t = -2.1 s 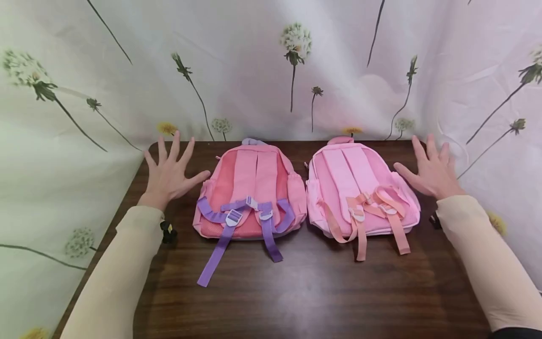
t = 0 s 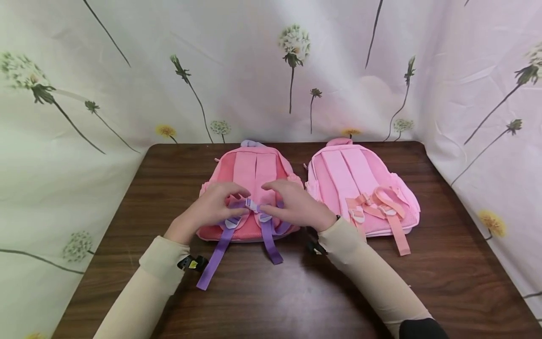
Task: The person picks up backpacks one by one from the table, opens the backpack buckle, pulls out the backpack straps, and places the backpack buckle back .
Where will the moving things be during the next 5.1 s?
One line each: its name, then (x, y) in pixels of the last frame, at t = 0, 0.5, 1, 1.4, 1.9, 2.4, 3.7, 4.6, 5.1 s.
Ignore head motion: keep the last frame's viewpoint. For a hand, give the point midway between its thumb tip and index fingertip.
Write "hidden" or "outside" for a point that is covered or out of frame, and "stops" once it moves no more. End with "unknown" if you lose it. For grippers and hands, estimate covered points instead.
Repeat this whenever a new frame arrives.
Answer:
right hand: (251, 198) (243, 204) stops

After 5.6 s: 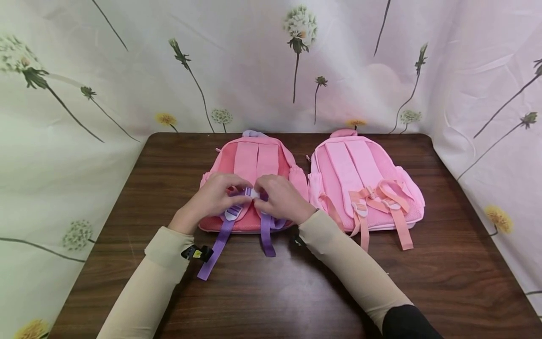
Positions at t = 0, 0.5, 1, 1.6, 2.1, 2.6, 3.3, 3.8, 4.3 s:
left hand: (242, 195) (240, 195) (238, 195) (236, 196) (232, 191) stops
right hand: (246, 196) (244, 196) (246, 195) (245, 195) (245, 194) (237, 192) stops

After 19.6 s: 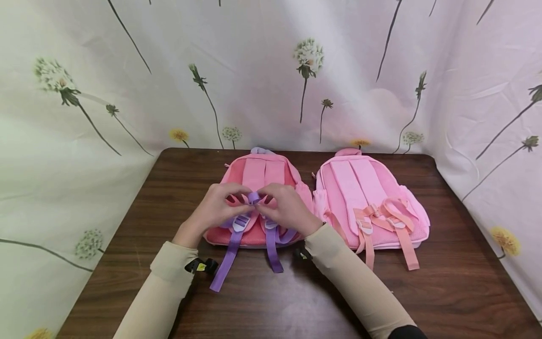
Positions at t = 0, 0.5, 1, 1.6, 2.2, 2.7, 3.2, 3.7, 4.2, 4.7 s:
left hand: (242, 203) (243, 202) (244, 202) (244, 201) (245, 200) (244, 199) (243, 198) (240, 197) (233, 198) (230, 203)
right hand: (244, 202) (245, 202) (248, 202) (246, 201) (247, 203) (246, 201) (246, 202) (247, 203) (248, 202) (258, 199)

